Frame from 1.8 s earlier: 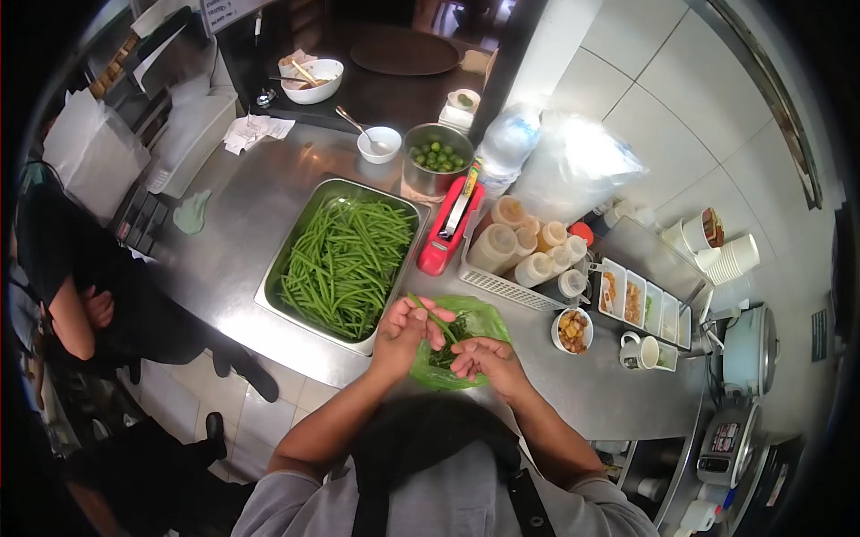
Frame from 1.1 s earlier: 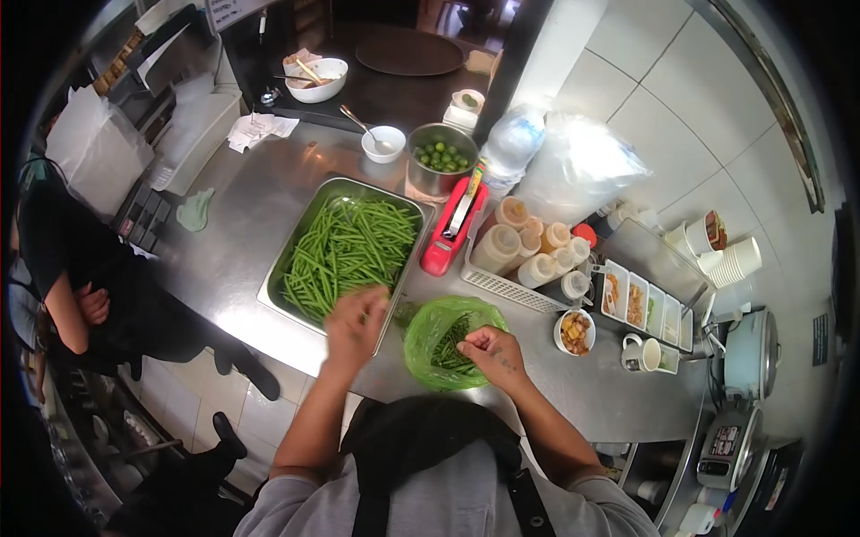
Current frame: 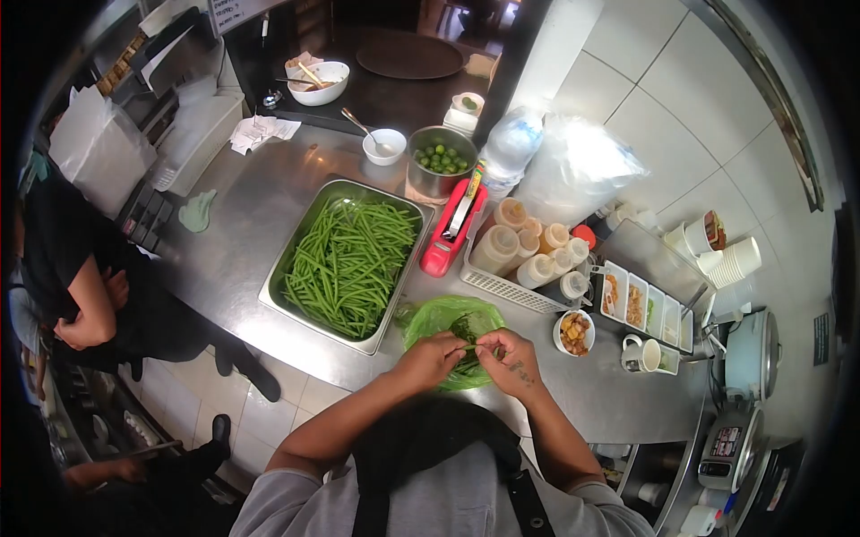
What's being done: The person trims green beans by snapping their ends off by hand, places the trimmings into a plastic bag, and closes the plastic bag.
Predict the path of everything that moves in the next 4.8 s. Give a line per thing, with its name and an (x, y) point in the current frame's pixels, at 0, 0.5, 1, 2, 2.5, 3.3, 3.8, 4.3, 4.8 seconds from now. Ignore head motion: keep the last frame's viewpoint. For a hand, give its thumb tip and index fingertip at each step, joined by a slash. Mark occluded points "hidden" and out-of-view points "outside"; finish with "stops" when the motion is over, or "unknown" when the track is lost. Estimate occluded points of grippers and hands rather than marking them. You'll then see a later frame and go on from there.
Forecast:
green bean: (469, 346) (476, 348) (448, 341) hidden hidden hidden hidden hidden hidden
green bean: hidden hidden hidden hidden hidden (472, 359) (471, 345) (450, 349) (445, 340)
left hand: (461, 353)/(465, 345) (464, 357)/(468, 347) (437, 319)/(448, 322) (401, 325)/(409, 315) (386, 319)/(390, 307) (461, 365)/(468, 357) (465, 356)/(466, 351) (437, 328)/(451, 331) (422, 320)/(436, 321)
right hand: (477, 351)/(480, 342) (487, 352)/(490, 350) (466, 356)/(463, 348) (464, 326)/(464, 332) (463, 335)/(460, 324) (482, 368)/(485, 367) (481, 344)/(478, 348) (463, 363)/(460, 340) (464, 357)/(458, 352)

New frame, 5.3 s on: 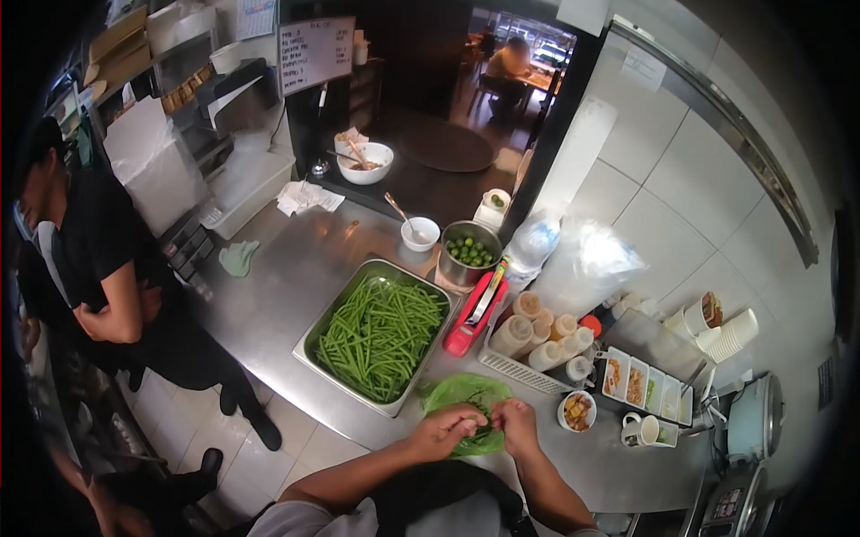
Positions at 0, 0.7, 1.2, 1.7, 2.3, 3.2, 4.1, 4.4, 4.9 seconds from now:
green bean: hidden hidden (470, 424) (478, 411) (485, 423) (459, 394) (382, 289) hidden hidden
left hand: (467, 419)/(479, 417) (426, 377)/(431, 363) (457, 434)/(460, 429) (470, 420)/(470, 413) (474, 425)/(478, 415) (457, 392)/(466, 390) (381, 303)/(378, 292) (452, 384)/(446, 373) (432, 390)/(434, 373)
right hand: (497, 406)/(491, 407) (482, 433)/(483, 427) (480, 430)/(483, 425) (491, 416)/(490, 406) (504, 434)/(509, 438) (479, 419)/(470, 425) (480, 423)/(483, 417) (474, 422)/(474, 415) (477, 402)/(476, 402)

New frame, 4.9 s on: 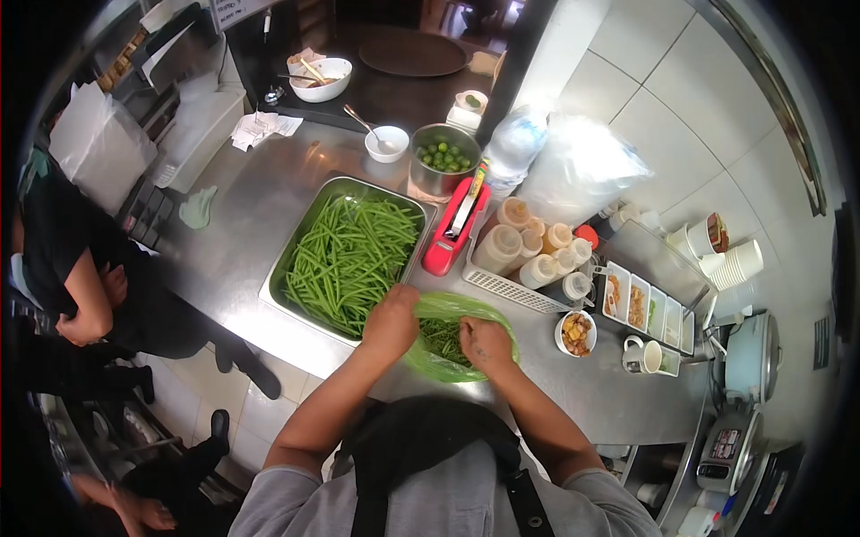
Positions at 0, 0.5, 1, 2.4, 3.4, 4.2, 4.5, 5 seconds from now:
green bean: hidden hidden hidden hidden (458, 341) (471, 343) (433, 329) (434, 326)
left hand: (411, 318)/(412, 299) (455, 347)/(460, 337) (461, 343)/(464, 339) (354, 260)/(353, 247) (463, 348)/(468, 335) (467, 359)/(468, 354) (443, 330)/(455, 335) (424, 319)/(441, 322)
right hand: (464, 328)/(464, 328) (475, 347)/(474, 335) (489, 330)/(485, 324) (471, 369)/(468, 367) (458, 353)/(462, 343) (483, 338)/(483, 338) (493, 333)/(492, 333) (468, 351)/(461, 356)

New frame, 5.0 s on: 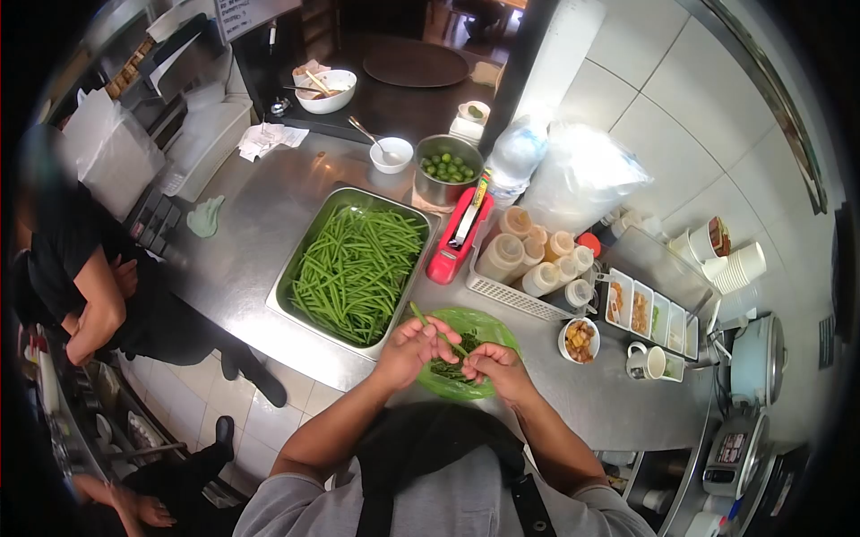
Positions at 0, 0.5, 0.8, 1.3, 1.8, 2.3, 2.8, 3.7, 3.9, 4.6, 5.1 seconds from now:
green bean: hidden hidden hidden hidden hidden hidden (466, 346) (460, 346) (457, 348) (436, 337) (444, 335)
left hand: (427, 326)/(444, 329) (392, 313)/(392, 313) (319, 287)/(312, 284) (442, 353)/(422, 314) (432, 342)/(431, 320) (430, 333)/(430, 315) (442, 335)/(438, 308) (447, 357)/(447, 347) (439, 356)/(440, 346) (432, 333)/(439, 328) (440, 336)/(447, 328)
right hand: (471, 358)/(464, 363) (465, 370)/(470, 358) (460, 365)/(462, 353) (444, 367)/(450, 335) (477, 360)/(482, 333) (454, 351)/(452, 329) (476, 353)/(476, 339) (479, 350)/(480, 335) (479, 353)/(480, 346) (477, 349)/(478, 351) (471, 351)/(472, 347)

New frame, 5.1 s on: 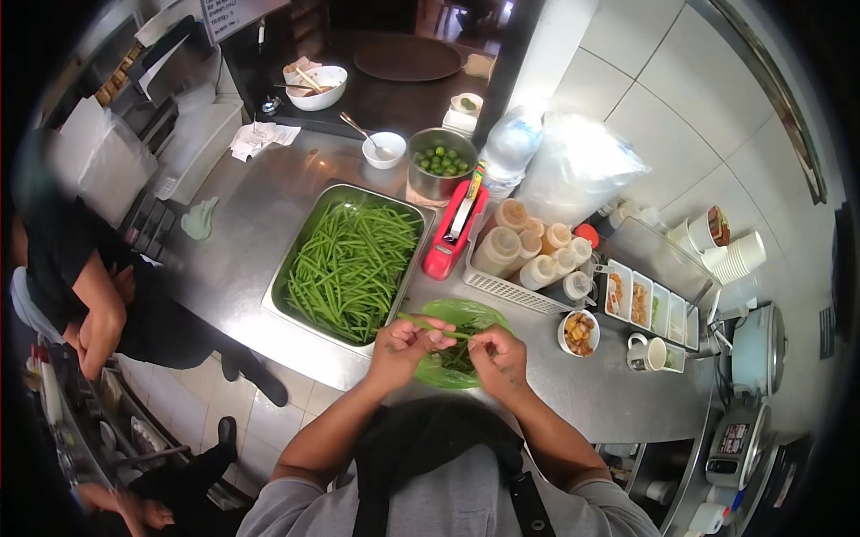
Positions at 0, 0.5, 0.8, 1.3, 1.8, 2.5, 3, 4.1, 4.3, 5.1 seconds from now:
left hand: (437, 333)/(444, 325) (364, 290)/(361, 280) (373, 292)/(370, 277) (462, 358)/(465, 345) (459, 353)/(462, 345) (413, 328)/(414, 315) (429, 343)/(432, 336) (457, 358)/(465, 347) (455, 358)/(464, 347) (462, 363)/(465, 353)
right hand: (468, 347)/(469, 343) (467, 346)/(464, 344) (468, 355)/(465, 347) (471, 354)/(472, 352) (491, 329)/(488, 331) (458, 352)/(454, 341) (455, 360)/(450, 350) (488, 356)/(487, 349) (486, 367)/(484, 359) (488, 358)/(492, 357)

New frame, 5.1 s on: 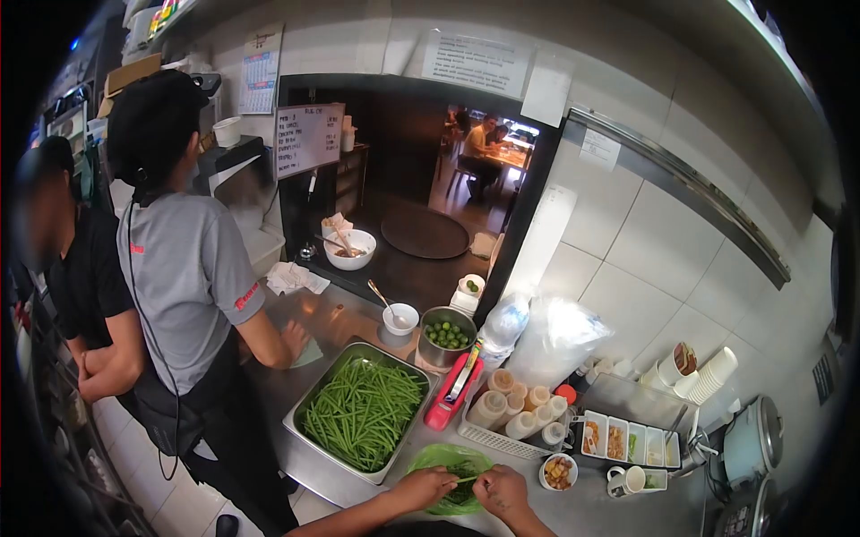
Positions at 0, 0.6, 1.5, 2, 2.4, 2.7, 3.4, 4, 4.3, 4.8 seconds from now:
green bean: (465, 479) (446, 470) (421, 451) (414, 440) (432, 458) (448, 470) hidden hidden hidden hidden
left hand: (455, 489)/(457, 483) (439, 463)/(449, 459) (426, 456)/(432, 445) (405, 437)/(412, 433) (430, 457)/(438, 453) (439, 473)/(447, 465) (416, 432)/(416, 417) (441, 481)/(444, 469) (451, 484)/(457, 466) (447, 477)/(452, 470)
right hand: (476, 486)/(480, 485) (461, 482)/(452, 484) (457, 481)/(454, 482) (459, 489)/(459, 483) (459, 471)/(462, 468) (457, 479)/(458, 481) (452, 485)/(456, 469) (455, 488)/(454, 479) (460, 485)/(459, 478) (478, 471)/(478, 460)

